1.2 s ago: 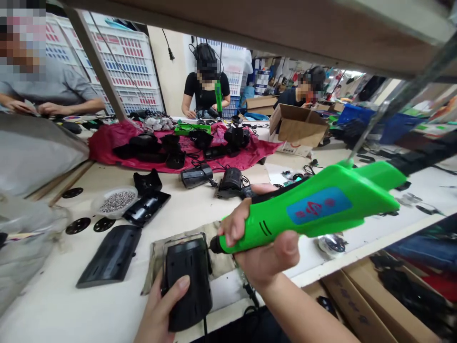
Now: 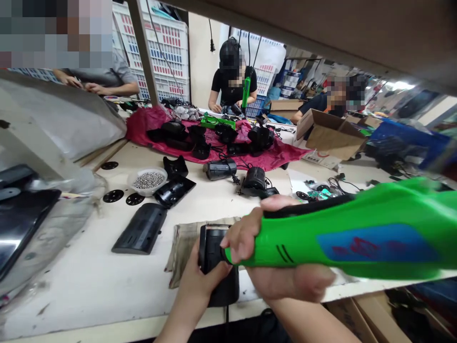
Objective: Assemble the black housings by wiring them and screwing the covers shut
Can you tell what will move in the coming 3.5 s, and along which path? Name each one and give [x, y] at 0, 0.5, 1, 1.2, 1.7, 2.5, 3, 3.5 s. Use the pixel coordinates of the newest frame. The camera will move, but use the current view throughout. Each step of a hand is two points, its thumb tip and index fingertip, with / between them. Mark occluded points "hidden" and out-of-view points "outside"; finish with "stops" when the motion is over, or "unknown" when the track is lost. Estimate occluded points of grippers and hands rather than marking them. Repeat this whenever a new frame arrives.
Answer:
green electric screwdriver: [343, 238] [317, 212] [334, 244] [326, 234] [307, 223] [288, 205] [302, 207] hidden
black housing with power cord: [218, 267] [217, 263] [217, 264] [216, 264] [216, 264] [214, 259] [217, 253] [214, 255]
curved black housing cover: [218, 265] [218, 263] [218, 263] [217, 263] [217, 263] [215, 258] [218, 252] [215, 255]
left hand: [231, 253]/[215, 233] [226, 248]/[210, 231] [227, 248]/[214, 235] [226, 249]/[212, 233] [222, 248]/[209, 232] [219, 244]/[209, 232] [225, 234]/[215, 224] [224, 247]/[207, 222]
right hand: [348, 278]/[275, 207] [301, 249]/[256, 203] [316, 281]/[265, 216] [317, 284]/[266, 216] [293, 264]/[250, 212] [278, 237]/[238, 201] [288, 236]/[250, 197] unknown

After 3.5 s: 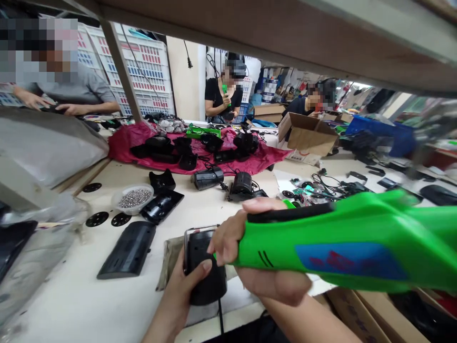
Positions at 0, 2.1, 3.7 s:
black housing with power cord: [205, 267] hidden [202, 257]
curved black housing cover: [206, 267] hidden [203, 257]
right hand: [299, 288]/[248, 208] [334, 284]/[280, 217] unknown

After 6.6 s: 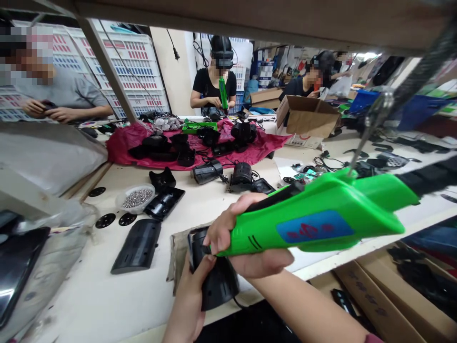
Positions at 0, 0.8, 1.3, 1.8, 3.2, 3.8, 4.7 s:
green electric screwdriver: [311, 219] hidden hidden [297, 224] hidden [222, 168] [222, 168]
black housing with power cord: [213, 270] [212, 274] [199, 274] [201, 277] [199, 265] [194, 250] [198, 251]
curved black housing cover: [214, 270] [211, 274] [199, 276] [200, 279] [201, 264] [201, 246] [212, 243]
left hand: [213, 248]/[203, 235] [215, 251]/[198, 236] [196, 258]/[191, 242] [200, 256]/[191, 238] [181, 244]/[200, 241] [167, 242]/[188, 228] [167, 243]/[192, 232]
right hand: [298, 260]/[240, 211] [352, 264]/[256, 198] [359, 252]/[273, 197] [261, 258]/[220, 204] unknown

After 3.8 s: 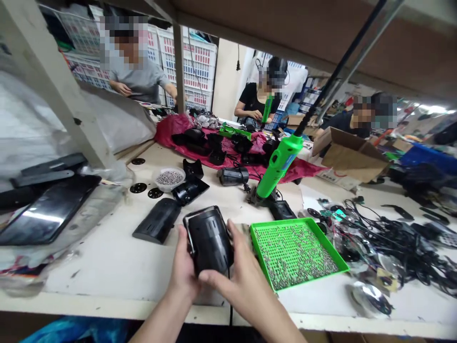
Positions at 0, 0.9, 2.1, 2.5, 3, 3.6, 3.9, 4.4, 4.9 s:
curved black housing cover: [210, 243] [219, 245] [223, 208] stops
right hand: [208, 272]/[231, 221] [210, 267]/[228, 228] [220, 222]/[232, 201] [230, 231]/[231, 210] [227, 260]/[220, 242] [226, 266]/[222, 243] [227, 268]/[224, 244] [234, 263]/[229, 243] [232, 264]/[230, 242]

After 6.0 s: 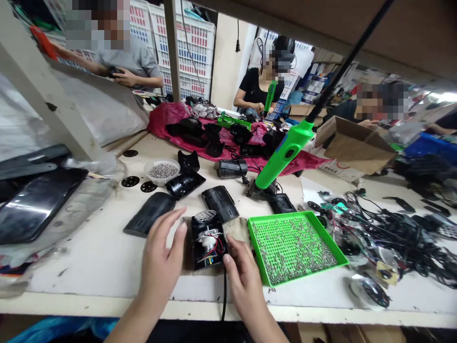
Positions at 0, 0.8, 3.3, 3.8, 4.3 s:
left hand: [188, 226]/[188, 211] [208, 274]/[212, 257] unknown
right hand: [229, 255]/[226, 237] [228, 275]/[229, 257] unknown

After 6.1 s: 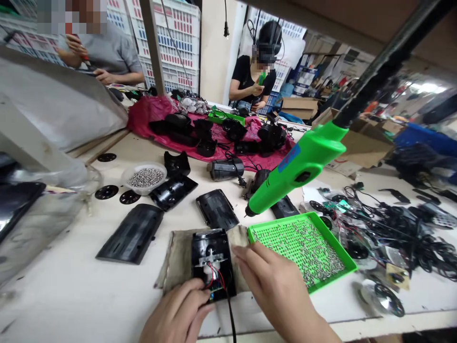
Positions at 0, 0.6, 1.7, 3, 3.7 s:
green electric screwdriver: [296, 170] [296, 170] [296, 170] [296, 170] [243, 137]
black housing with power cord: hidden [213, 264] [208, 264] [208, 285] [208, 285]
wired motor assembly with black disc: hidden [210, 266] [207, 267] [188, 272] [166, 256]
right hand: [241, 259]/[232, 254] [226, 249]/[221, 251] [222, 258]/[222, 264] [251, 268]/[250, 252] [268, 125]/[235, 132]

